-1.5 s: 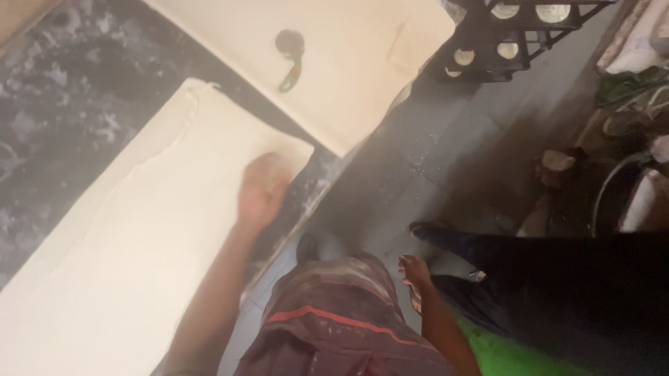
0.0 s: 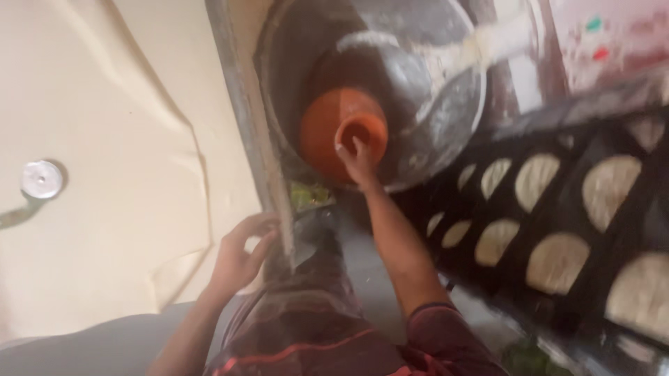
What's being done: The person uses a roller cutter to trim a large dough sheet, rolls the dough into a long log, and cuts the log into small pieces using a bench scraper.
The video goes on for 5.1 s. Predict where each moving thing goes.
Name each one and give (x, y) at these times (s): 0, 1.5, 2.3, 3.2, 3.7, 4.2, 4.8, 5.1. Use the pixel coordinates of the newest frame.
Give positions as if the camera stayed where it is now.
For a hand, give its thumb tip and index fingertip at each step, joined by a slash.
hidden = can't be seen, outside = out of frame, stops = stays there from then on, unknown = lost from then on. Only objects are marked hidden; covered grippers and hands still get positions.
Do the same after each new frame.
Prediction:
orange plastic pot: (343, 134) outside outside outside outside outside outside outside
left hand: (273, 234)/(274, 218) outside outside outside outside outside outside outside
right hand: (339, 147)/(352, 138) outside/(45, 352) outside outside outside outside outside outside

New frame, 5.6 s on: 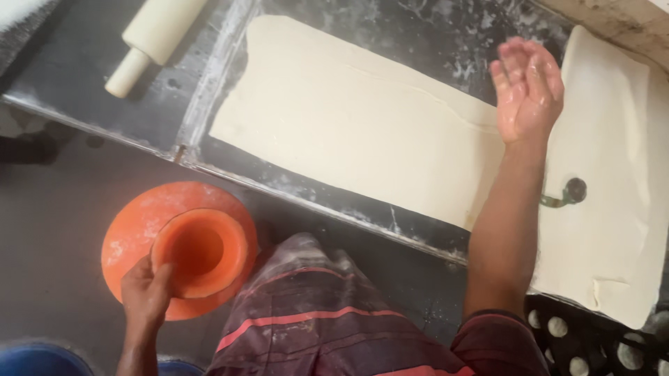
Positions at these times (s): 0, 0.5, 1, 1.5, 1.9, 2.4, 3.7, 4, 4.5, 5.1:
orange plastic pot: (180, 250) (187, 262) (199, 254) (191, 258) (201, 246) (185, 244) (185, 263) (223, 255) (306, 259) (392, 303)
left hand: (172, 263)/(173, 249) (179, 270)/(181, 256) (235, 257)/(234, 272) (243, 285)/(238, 298) (224, 273)/(221, 290) (179, 253)/(191, 253) (168, 270)/(174, 261) (228, 252)/(233, 256) (307, 265)/(309, 268) (356, 292)/(351, 296)
right hand: (509, 65)/(512, 64) (409, 174)/(407, 169) (207, 248)/(210, 251) (209, 247)/(209, 255) (213, 241)/(211, 250) (227, 205)/(233, 217) (373, 93)/(370, 74) (386, 202)/(397, 189) (337, 277)/(330, 283) (401, 319)/(398, 321)

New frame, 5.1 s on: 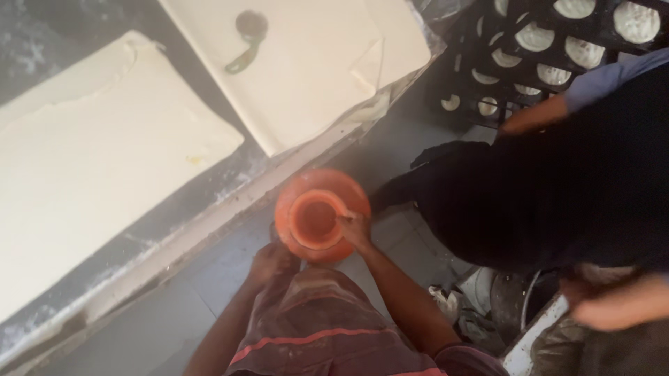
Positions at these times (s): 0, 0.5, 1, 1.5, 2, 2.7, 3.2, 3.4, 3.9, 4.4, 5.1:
orange plastic pot: (322, 215) (402, 164) (495, 82) outside (412, 10) outside stops
left hand: (283, 247)/(287, 251) (258, 254)/(260, 261) (276, 218)/(278, 222) (321, 204)/(320, 207) (329, 203)/(326, 204) (333, 260)/(329, 261) (230, 310)/(229, 307) (155, 295)/(149, 293) (22, 296)/outside outside (74, 208)/(33, 193)
right hand: (337, 217)/(340, 219) (426, 160)/(426, 162) (510, 77)/(520, 77) outside outside outside (206, 137)/(211, 92) (146, 163)/(140, 115) outside (15, 308)/outside (87, 177)/(74, 138)

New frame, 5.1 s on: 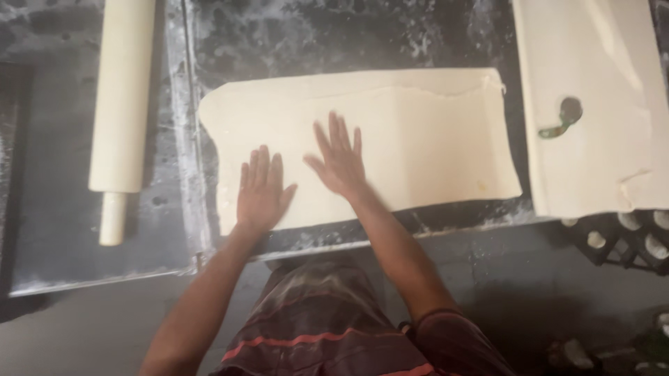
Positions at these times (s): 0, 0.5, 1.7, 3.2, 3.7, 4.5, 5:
left hand: (294, 187)/(274, 155) (390, 129)/(379, 96) (293, 203)/(274, 170) (189, 192)/(156, 164) (263, 211)/(242, 173) (261, 212)/(244, 174) (191, 210)/(190, 198)
right hand: (307, 159)/(319, 125) (415, 91)/(430, 67) (355, 196)/(377, 166) (182, 243)/(183, 202) (365, 179)/(397, 164) (363, 197)/(403, 179) (205, 250)/(208, 201)

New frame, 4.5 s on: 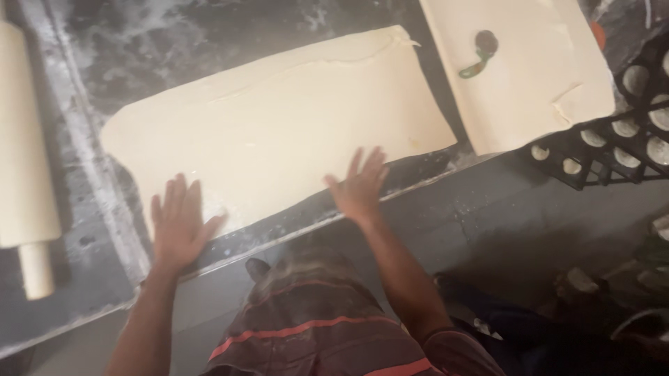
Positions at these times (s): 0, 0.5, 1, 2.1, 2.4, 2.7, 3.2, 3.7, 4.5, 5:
left hand: (220, 214)/(193, 179) (143, 228)/(142, 216) (130, 229)/(134, 216) (273, 204)/(266, 191) (311, 201)/(308, 184) (333, 193)/(332, 171) (367, 196)/(361, 160) (388, 191)/(377, 152) (330, 179)/(327, 156) (190, 216)/(181, 204)
right hand: (326, 176)/(363, 149) (170, 265)/(162, 215) (174, 248)/(174, 214) (302, 190)/(308, 161) (339, 163)/(345, 144) (365, 160)/(371, 141) (408, 145)/(412, 131) (436, 139)/(447, 139) (364, 173)/(376, 141) (233, 246)/(234, 203)

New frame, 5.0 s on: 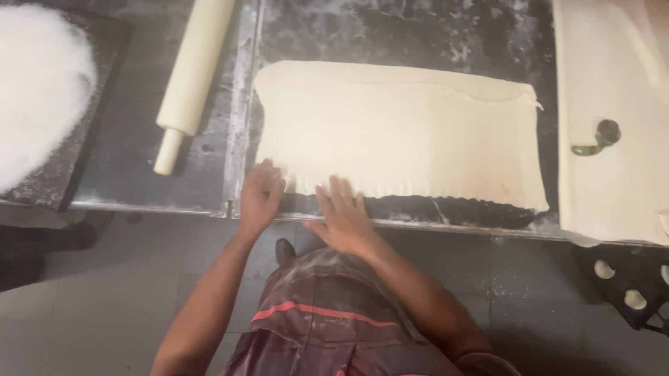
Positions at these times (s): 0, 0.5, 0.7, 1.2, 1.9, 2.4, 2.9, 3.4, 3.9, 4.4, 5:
narrow rectangular dough sheet: (402, 134) (402, 134) (402, 134) (411, 121) (413, 135) (401, 135) (385, 136) (383, 145) (387, 140) (365, 144) (348, 140)
left hand: (282, 182)/(279, 170) (257, 184)/(259, 180) (257, 175)/(257, 172) (276, 105)/(273, 93) (302, 100)/(296, 75) (307, 100)/(305, 72) (312, 109)/(311, 79) (326, 116)/(326, 88) (356, 119)/(358, 84) (373, 115)/(372, 88) (393, 111)/(394, 84)
right hand: (305, 223)/(318, 187) (265, 223)/(267, 191) (280, 182)/(282, 183) (283, 67)/(286, 62) (316, 67)/(314, 56) (317, 82)/(316, 74) (325, 76)/(323, 77) (349, 78)/(350, 73) (369, 92)/(372, 78) (388, 79)/(387, 73) (403, 102)/(406, 88)

